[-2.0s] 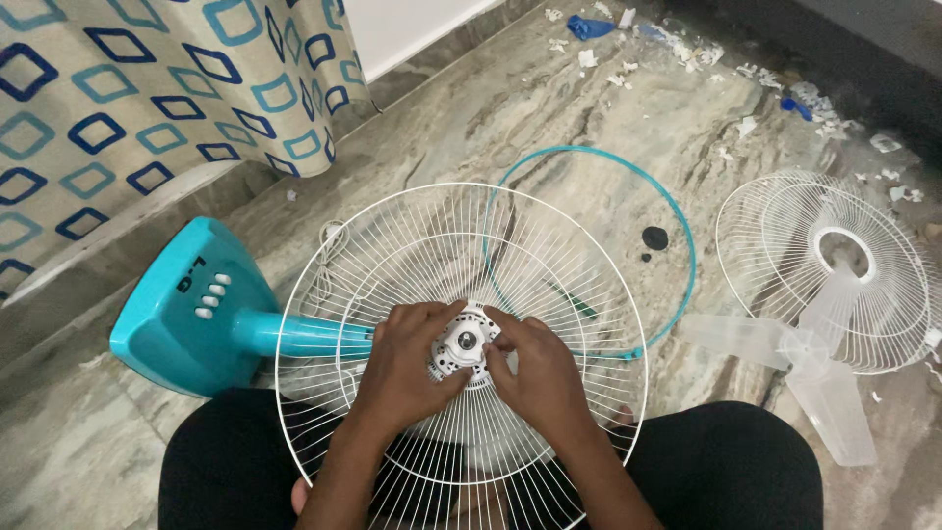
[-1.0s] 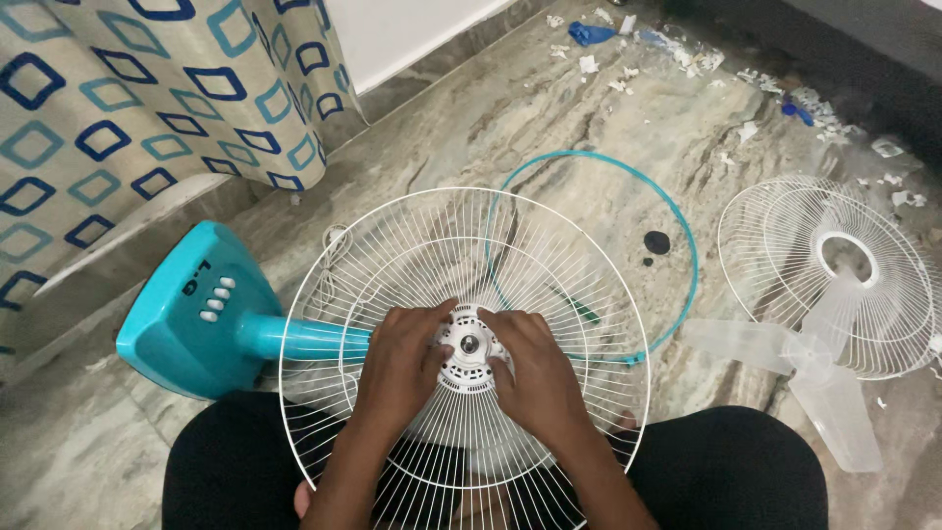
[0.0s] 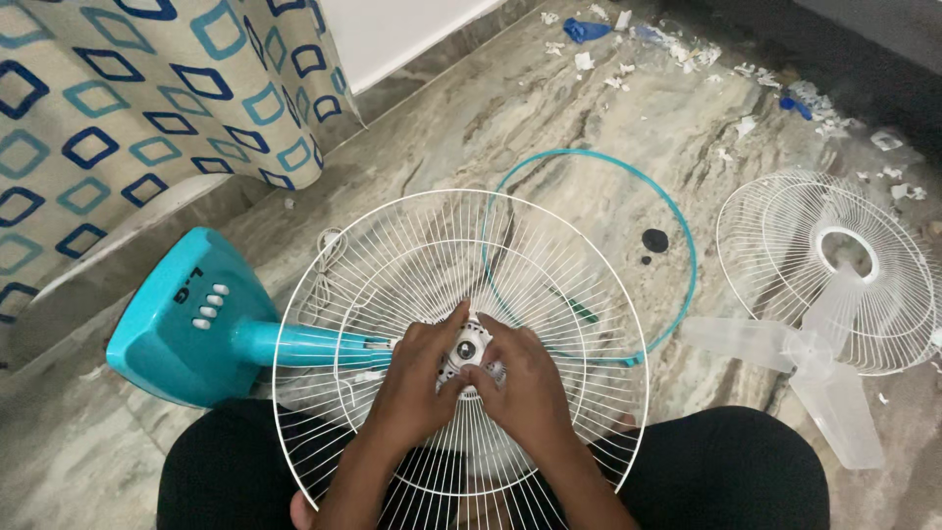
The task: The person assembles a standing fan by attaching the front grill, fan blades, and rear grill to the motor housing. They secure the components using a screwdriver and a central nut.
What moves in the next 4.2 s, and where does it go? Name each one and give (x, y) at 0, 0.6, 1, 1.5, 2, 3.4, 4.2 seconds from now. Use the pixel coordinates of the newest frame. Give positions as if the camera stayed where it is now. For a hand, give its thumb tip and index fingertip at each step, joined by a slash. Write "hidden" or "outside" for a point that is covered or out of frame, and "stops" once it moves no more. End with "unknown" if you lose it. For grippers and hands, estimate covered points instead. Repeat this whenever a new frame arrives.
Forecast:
left hand: (468, 384)/(468, 299) (457, 381)/(448, 298) (443, 362)/(443, 306) (464, 388)/(464, 310) (447, 362)/(471, 309) (442, 356)/(442, 304) (474, 380)/(454, 301)
right hand: (467, 377)/(477, 313) (488, 350)/(486, 318) (482, 367)/(472, 319) (473, 363)/(485, 325) (475, 374)/(476, 332) (483, 378)/(474, 317) (489, 370)/(478, 315)

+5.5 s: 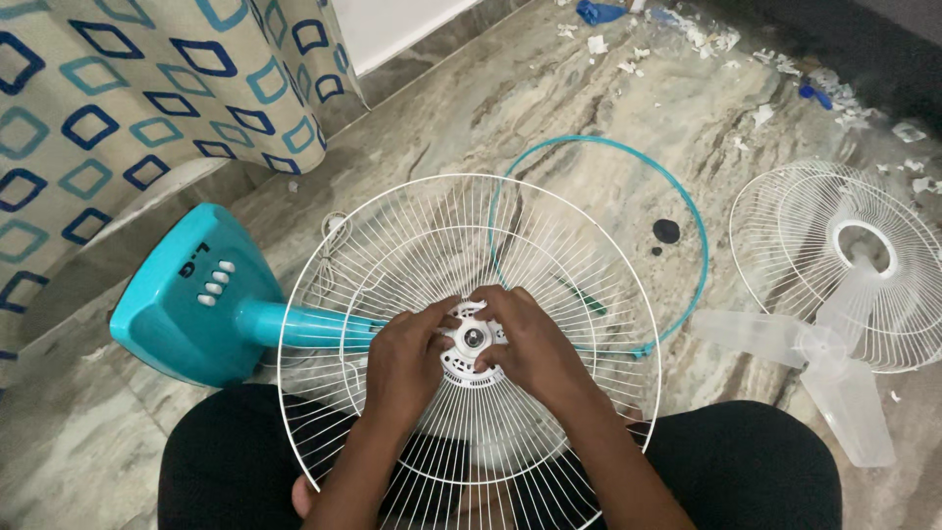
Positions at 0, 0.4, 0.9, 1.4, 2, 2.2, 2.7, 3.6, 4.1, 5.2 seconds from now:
white plastic lock nut: (473, 339) (472, 339) (472, 338) (473, 343) (472, 339) (472, 340) (473, 333) (471, 306) stops
teal fan base and motor body: (221, 302) (221, 302) (221, 302) (221, 302) (221, 302) (224, 313) (233, 298) (227, 285) (231, 277) (229, 271)
white wire rear grill: (469, 349) (469, 349) (469, 349) (469, 349) (469, 349) (470, 348) (470, 344) (468, 323) stops
left hand: (449, 340)/(456, 296) (449, 347)/(444, 316) (481, 368)/(439, 327) (480, 370)/(446, 319) (482, 368)/(431, 315) (479, 367)/(439, 312) (470, 362)/(443, 283) (467, 340)/(445, 270) (464, 331)/(446, 259) (460, 329)/(458, 263)
right hand: (478, 368)/(474, 303) (484, 370)/(478, 284) (489, 355)/(481, 292) (482, 363)/(485, 296) (487, 352)/(483, 300) (484, 356)/(481, 305) (488, 344)/(490, 323) (486, 314)/(491, 295) (488, 312)/(492, 302) (471, 337)/(485, 308)

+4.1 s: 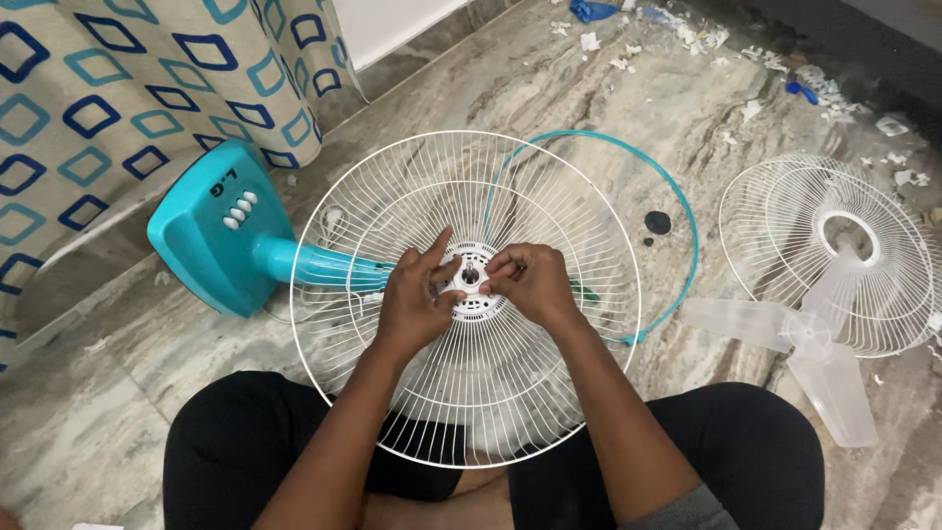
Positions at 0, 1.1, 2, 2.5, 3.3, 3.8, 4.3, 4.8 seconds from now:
left hand: (463, 300)/(446, 230) (459, 296)/(458, 233) (464, 296)/(463, 248) (461, 296)/(461, 247) (461, 292)/(462, 279) (461, 293)/(463, 265) stops
right hand: (485, 284)/(490, 274) (469, 305)/(483, 278) (469, 303)/(479, 269) (466, 303)/(481, 271) (466, 302)/(479, 269) (467, 303)/(479, 269) (466, 303)/(478, 271) (470, 294)/(478, 260)

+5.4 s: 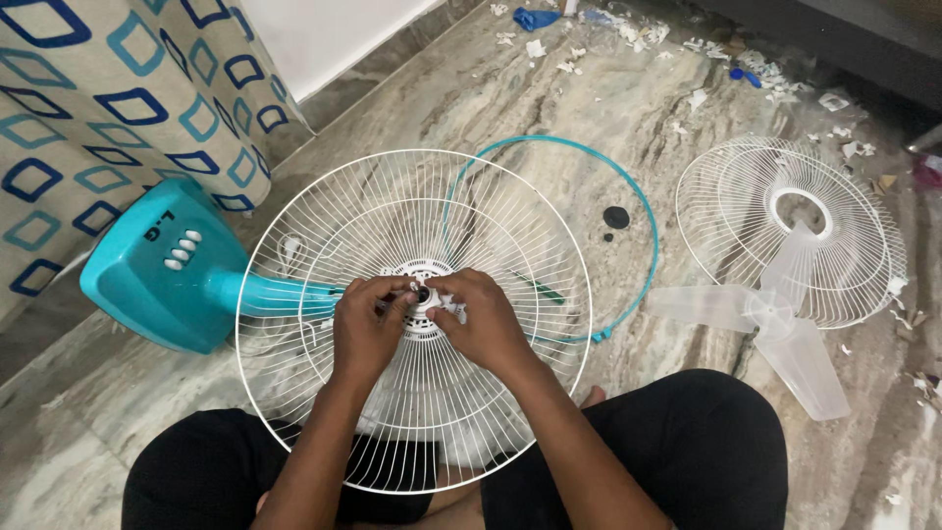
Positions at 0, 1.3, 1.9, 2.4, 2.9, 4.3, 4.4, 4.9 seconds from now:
translucent three-blade fan propeller: (768, 311) (768, 311) (766, 307) (755, 282) (488, 206) (395, 284) (395, 283) (402, 289)
left hand: (415, 297)/(411, 284) (573, 256)/(562, 223) (578, 249)/(570, 217) (530, 261)/(520, 230) (270, 226)/(286, 211) (320, 318)/(321, 293) (323, 319)/(325, 299) (334, 331)/(337, 320)
right hand: (426, 317)/(426, 289) (581, 245)/(588, 223) (689, 268)/(697, 267) (703, 264)/(723, 263) (570, 270)/(575, 223) (501, 301)/(474, 266) (500, 302)/(474, 266) (515, 310)/(479, 274)

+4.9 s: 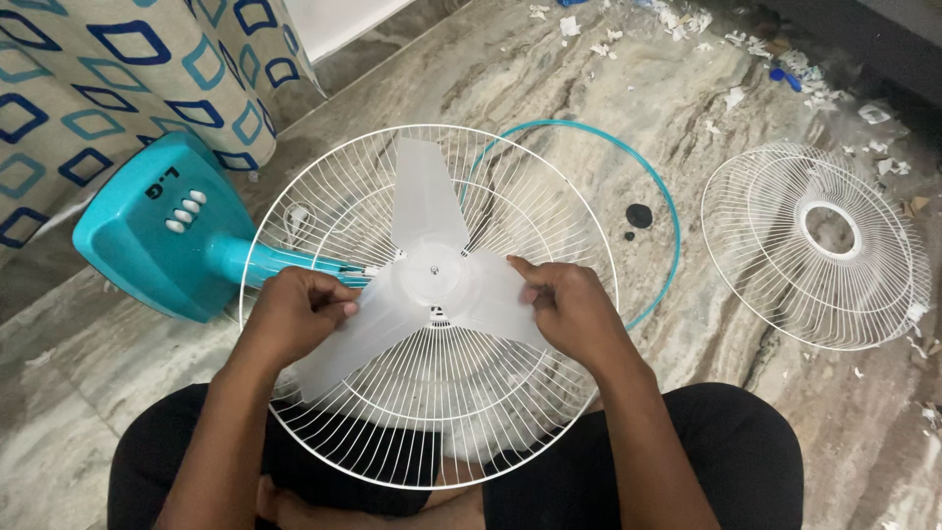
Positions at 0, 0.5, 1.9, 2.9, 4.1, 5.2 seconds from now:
translucent three-blade fan propeller: (434, 272) (435, 275) (448, 273) (455, 267) (476, 262) (452, 257)
left hand: (353, 308)/(357, 297) (377, 286)/(376, 254) (435, 276)/(438, 265) (442, 285)/(441, 254) (498, 262)/(494, 226) (496, 252)/(491, 212)
right hand: (546, 304)/(512, 264) (523, 291)/(510, 254) (513, 277)/(520, 250) (490, 304)/(494, 254) (496, 274)/(498, 239) (620, 221)/(637, 193)

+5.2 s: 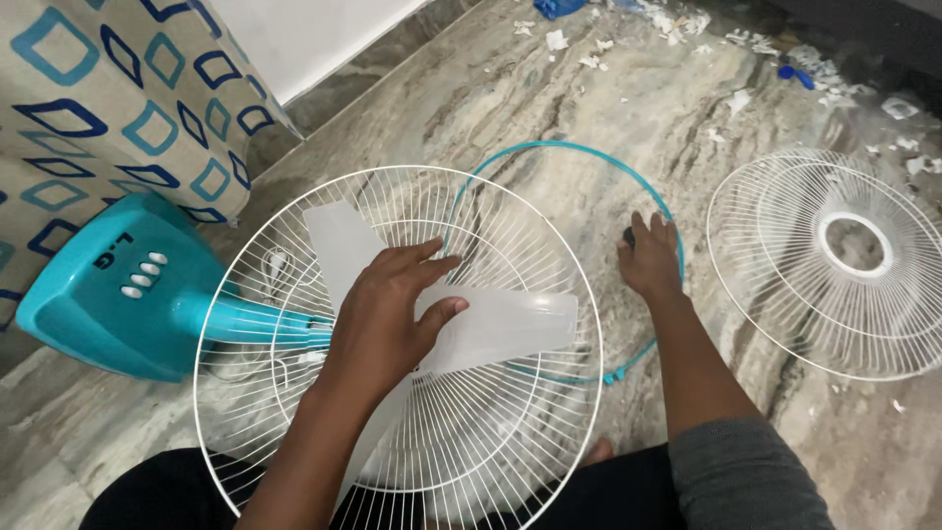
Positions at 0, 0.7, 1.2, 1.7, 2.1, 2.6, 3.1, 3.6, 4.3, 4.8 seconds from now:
black round blade cap: (631, 236) (601, 189) (454, 328) (402, 361) (383, 353) (392, 349) stops
left hand: (463, 309)/(457, 263) (419, 333)/(411, 312) (394, 365)/(390, 336) (376, 353)/(378, 321) (384, 352)/(366, 304) (406, 358)/(393, 311) (407, 361)/(391, 317) (407, 363)/(395, 312) stops
right hand: (618, 244)/(635, 213) (597, 196)/(621, 168) (467, 327)/(476, 297) (411, 360)/(418, 318) (398, 351)/(400, 318) (407, 353)/(401, 319) (397, 362)/(403, 319) (398, 363)/(406, 322) (414, 344)/(410, 320) (424, 347)/(423, 304)

